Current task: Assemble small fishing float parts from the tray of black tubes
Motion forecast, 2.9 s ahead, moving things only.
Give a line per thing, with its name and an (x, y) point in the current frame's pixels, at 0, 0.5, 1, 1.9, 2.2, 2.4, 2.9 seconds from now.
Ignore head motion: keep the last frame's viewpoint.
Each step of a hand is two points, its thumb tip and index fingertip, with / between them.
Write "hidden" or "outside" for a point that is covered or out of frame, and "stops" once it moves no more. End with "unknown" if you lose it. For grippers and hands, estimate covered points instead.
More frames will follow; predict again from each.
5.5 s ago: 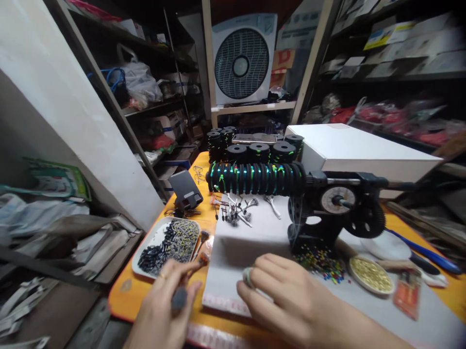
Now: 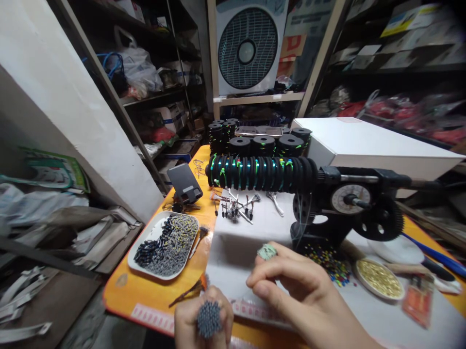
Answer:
right hand: (252, 281)/(252, 299) (248, 301)/(240, 311) (256, 301)/(247, 315) (253, 289)/(247, 306) (255, 284)/(249, 302) (256, 287)/(252, 305) (256, 281)/(255, 296)

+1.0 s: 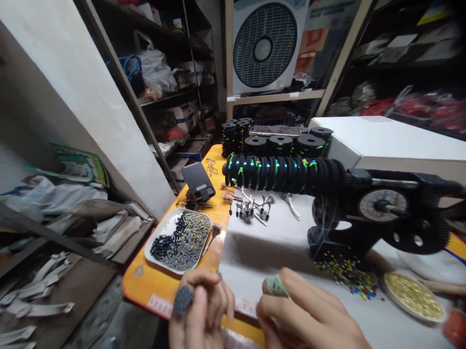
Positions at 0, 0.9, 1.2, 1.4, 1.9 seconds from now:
left hand: (200, 279)/(213, 284) (201, 232)/(195, 233) (189, 226)/(188, 231) (186, 226)/(186, 232) (216, 251)/(215, 257)
right hand: (273, 305)/(263, 318) (270, 292)/(265, 309) (273, 288)/(267, 305) (274, 291)/(270, 309) (275, 285)/(274, 299)

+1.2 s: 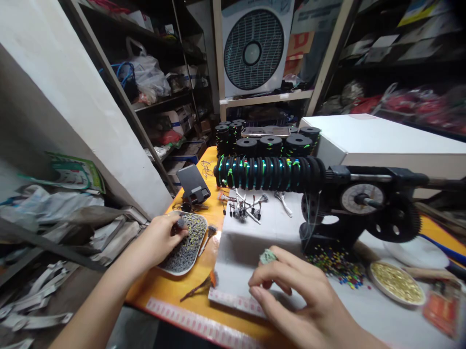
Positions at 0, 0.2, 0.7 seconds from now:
left hand: (185, 228)/(184, 233) (182, 228)/(182, 234) (210, 251)/(210, 256)

